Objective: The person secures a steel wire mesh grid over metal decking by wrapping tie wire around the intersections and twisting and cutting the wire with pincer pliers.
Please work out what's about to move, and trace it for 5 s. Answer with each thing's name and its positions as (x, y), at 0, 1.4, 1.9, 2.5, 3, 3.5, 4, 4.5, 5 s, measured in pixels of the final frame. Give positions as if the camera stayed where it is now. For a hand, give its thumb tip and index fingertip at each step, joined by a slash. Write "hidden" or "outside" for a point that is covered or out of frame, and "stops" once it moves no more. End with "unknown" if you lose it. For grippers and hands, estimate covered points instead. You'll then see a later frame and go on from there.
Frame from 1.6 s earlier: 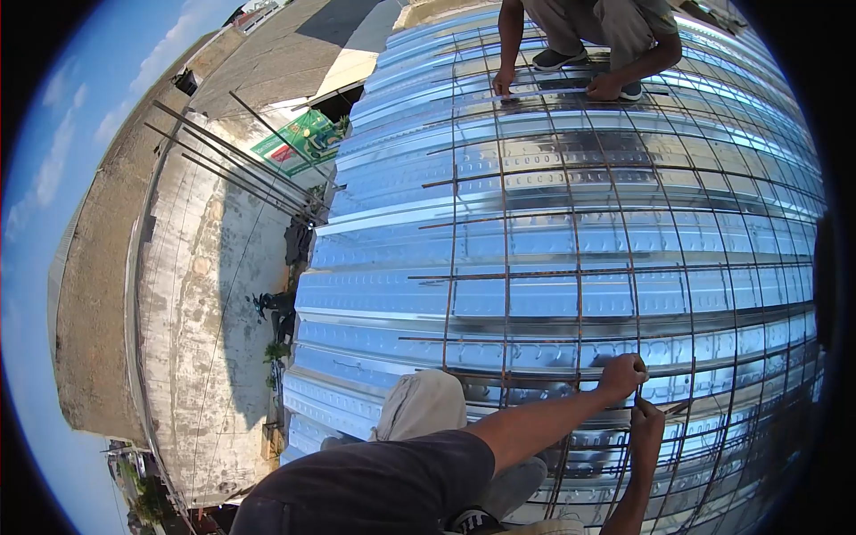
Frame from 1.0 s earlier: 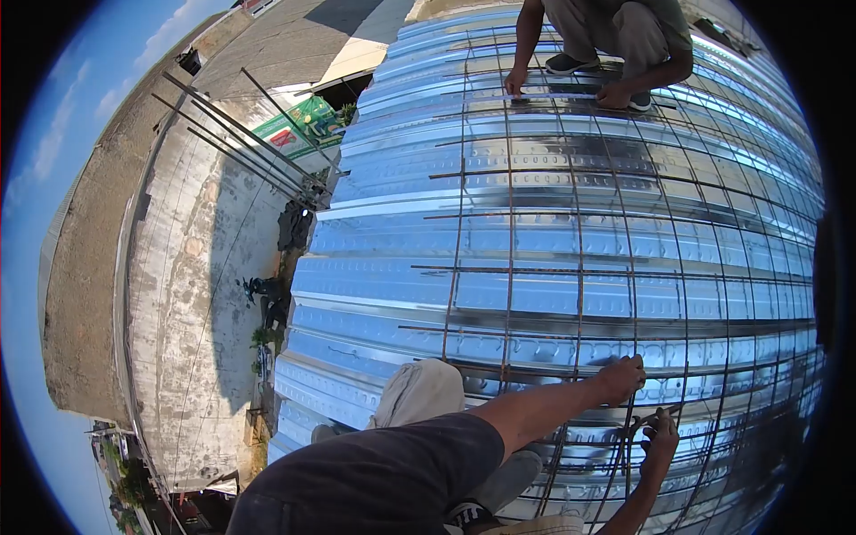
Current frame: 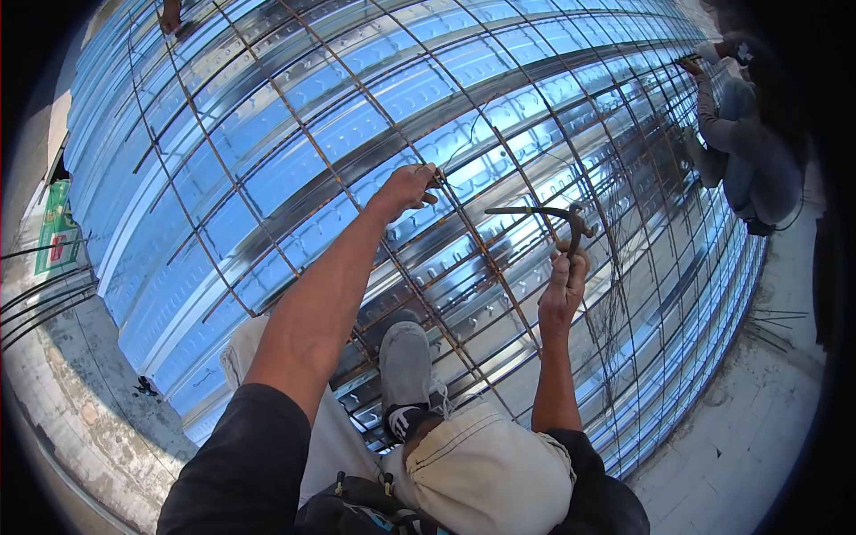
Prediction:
pincer pliers with yellow-marked handles: (562, 221) (480, 176) (484, 198) (489, 192) (482, 183) (476, 172) (487, 182) (485, 176) (482, 177)
thin piece of tie wire: (468, 136) (469, 144) (449, 179) (467, 249) hidden hidden hidden hidden hidden
left hand: (432, 162)/(438, 179) (440, 173)/(437, 189) (442, 173)/(438, 186) (444, 165)/(439, 186) (442, 173)/(441, 189) (439, 174)/(439, 191) (434, 181)/(437, 191) stops
right hand: (564, 259)/(553, 257) (502, 183)/(491, 176) (471, 217)/(490, 214) (489, 171)/(511, 205) (490, 187)/(520, 187) (491, 174)/(507, 148) (500, 173)/(517, 188) (513, 172)/(521, 151) (495, 195)/(524, 196)

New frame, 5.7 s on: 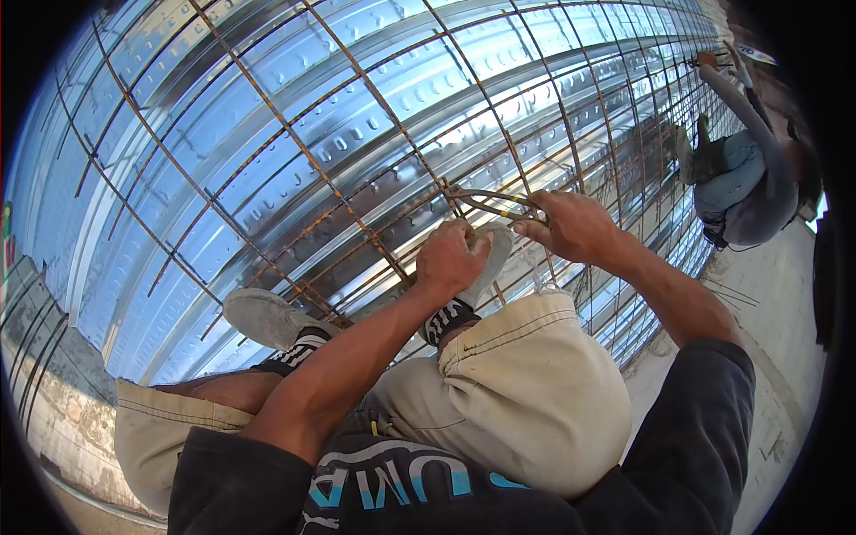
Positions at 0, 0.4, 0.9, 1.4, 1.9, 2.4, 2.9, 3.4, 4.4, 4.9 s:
pincer pliers with yellow-marked handles: (498, 205) (508, 216) (503, 216) (556, 189) (604, 175) (592, 177) stops
thin piece of tie wire: hidden hidden (461, 194) (513, 189) (515, 203) (550, 195) (521, 154) (519, 152) (519, 143) (519, 151)
left hand: (488, 234)/(467, 234) (476, 210)/(476, 229) (447, 186)/(459, 209) (524, 207)/(516, 216) (518, 198)/(512, 205) (548, 188)/(531, 187) (499, 140)/(494, 139) (504, 137)/(500, 123) (518, 129)/(510, 129) (518, 148)/(509, 146)
right hand: (523, 226)/(538, 205) (529, 206)/(524, 250) (530, 232)/(539, 237) (565, 226)/(562, 225) (609, 220)/(609, 219) (559, 200)/(554, 201) (551, 166)/(544, 170) (539, 169)/(531, 163) (535, 158)/(530, 149) (539, 165)/(530, 157)

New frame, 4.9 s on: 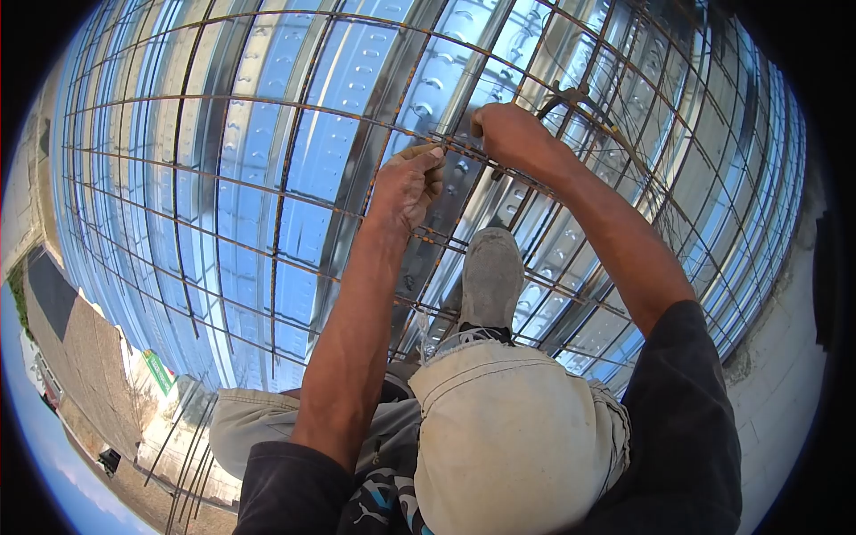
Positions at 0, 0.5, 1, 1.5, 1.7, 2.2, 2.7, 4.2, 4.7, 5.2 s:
pincer pliers with yellow-marked handles: (572, 103) (572, 103) (572, 103) (572, 103) (572, 103) (572, 103) (572, 103) (494, 58) (458, 76) (482, 37)
thin piece of tie wire: (455, 143) (446, 149) (448, 147) (443, 148) (444, 144) (450, 144) (451, 153) (435, 142) (444, 132) (455, 133)
left hand: (440, 150)/(438, 149) (447, 179)/(448, 170) (441, 163)/(431, 146) (430, 161)/(422, 155) (429, 146)/(416, 146) (450, 155)/(438, 149) (455, 145)/(445, 139) (442, 146)/(424, 142) (454, 154)/(452, 133) (457, 154)/(466, 140)
right hand: (492, 137)/(480, 132) (459, 153)/(465, 144) (460, 154)/(464, 139) (457, 153)/(463, 138) (454, 154)/(462, 141) (463, 150)/(457, 145) (440, 193)/(439, 171) (473, 60)/(477, 49) (436, 72)/(440, 71) (453, 1)/(473, 21)

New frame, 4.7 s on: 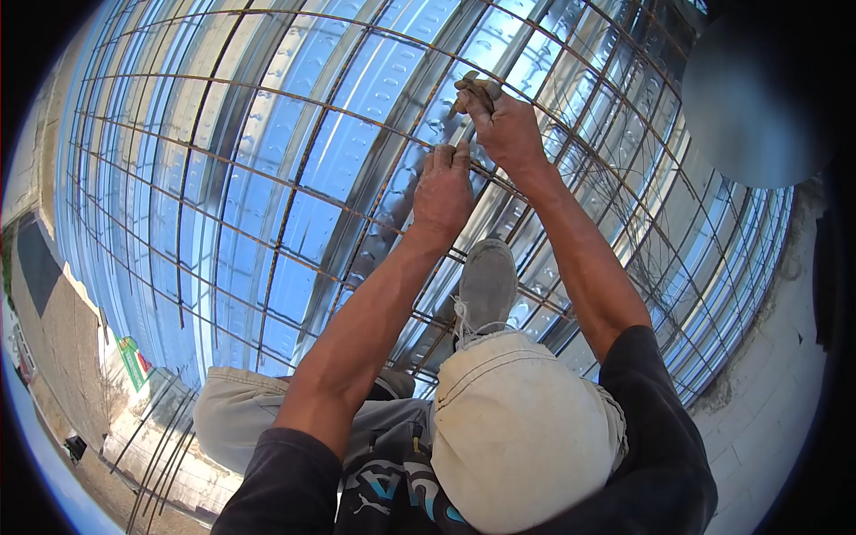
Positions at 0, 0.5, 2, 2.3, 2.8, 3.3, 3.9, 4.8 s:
pincer pliers with yellow-marked handles: (477, 96) (503, 65) (475, 165) (496, 182) (487, 183) (500, 171) (487, 161) (496, 166)
left hand: (464, 167)/(465, 148) (466, 168)/(475, 156) (449, 147)/(457, 161) stops
right hand: (463, 89)/(464, 90) (486, 31)/(497, 50) (488, 188)/(528, 186) (510, 208)/(529, 202) (484, 208)/(509, 211) (512, 158)/(544, 196) (509, 173)/(541, 151) (501, 157)/(548, 196)

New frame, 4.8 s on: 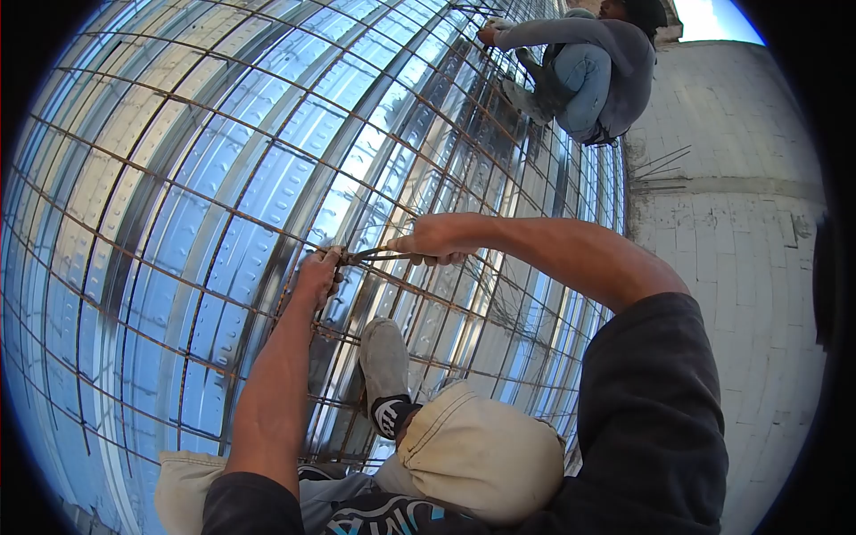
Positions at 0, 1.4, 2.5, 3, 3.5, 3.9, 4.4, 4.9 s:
pincer pliers with yellow-marked handles: (384, 254) (389, 256) (487, 344) (470, 397) stops
thin piece of tie wire: hidden hidden hidden hidden (488, 230) (497, 264) (511, 325) (522, 353)
left hand: (338, 247)/(341, 255) (339, 246)/(340, 258) (344, 254)/(339, 263) (353, 267)/(345, 270) (352, 267)/(333, 267) (406, 266)/(379, 266) (517, 287)/(500, 302) (378, 347)/(380, 348)
right hand: (392, 245)/(427, 267) (407, 281)/(426, 276) (503, 369)/(501, 374) (473, 387)/(483, 384) (496, 238)/(496, 234) (597, 174)/(590, 176) (531, 333)/(522, 330) (533, 363)/(528, 362)

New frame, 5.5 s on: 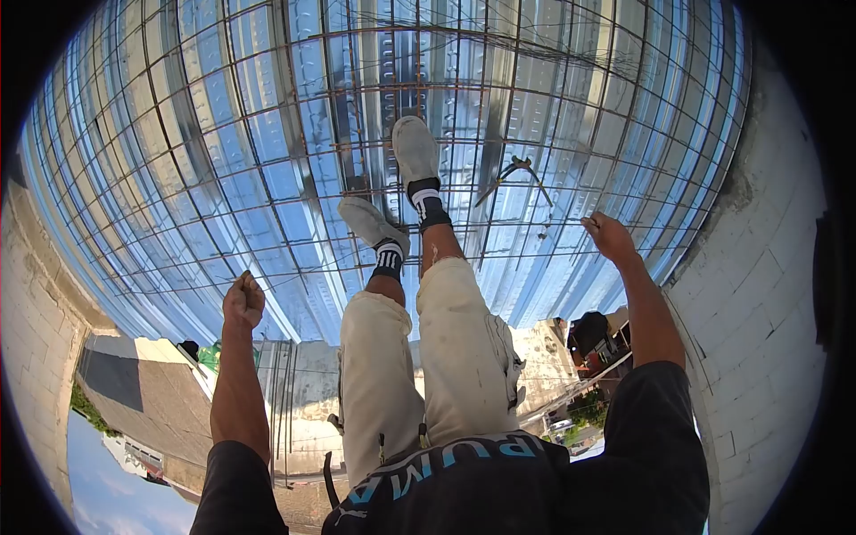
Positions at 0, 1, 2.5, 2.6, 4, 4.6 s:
thin piece of tie wire: (575, 219) hidden (495, 288) (478, 275) (468, 232) (465, 240)
left hand: (239, 276)/(248, 270) (386, 273)/(394, 270) (421, 195)/(412, 199) (441, 214)/(431, 208) (465, 228)/(462, 224) (464, 238)/(473, 239)
right hand: (582, 224)/(591, 229) (550, 239)/(521, 248) (486, 315)/(488, 307) (469, 298)/(470, 292) (472, 246)/(468, 238) (459, 245)/(463, 243)

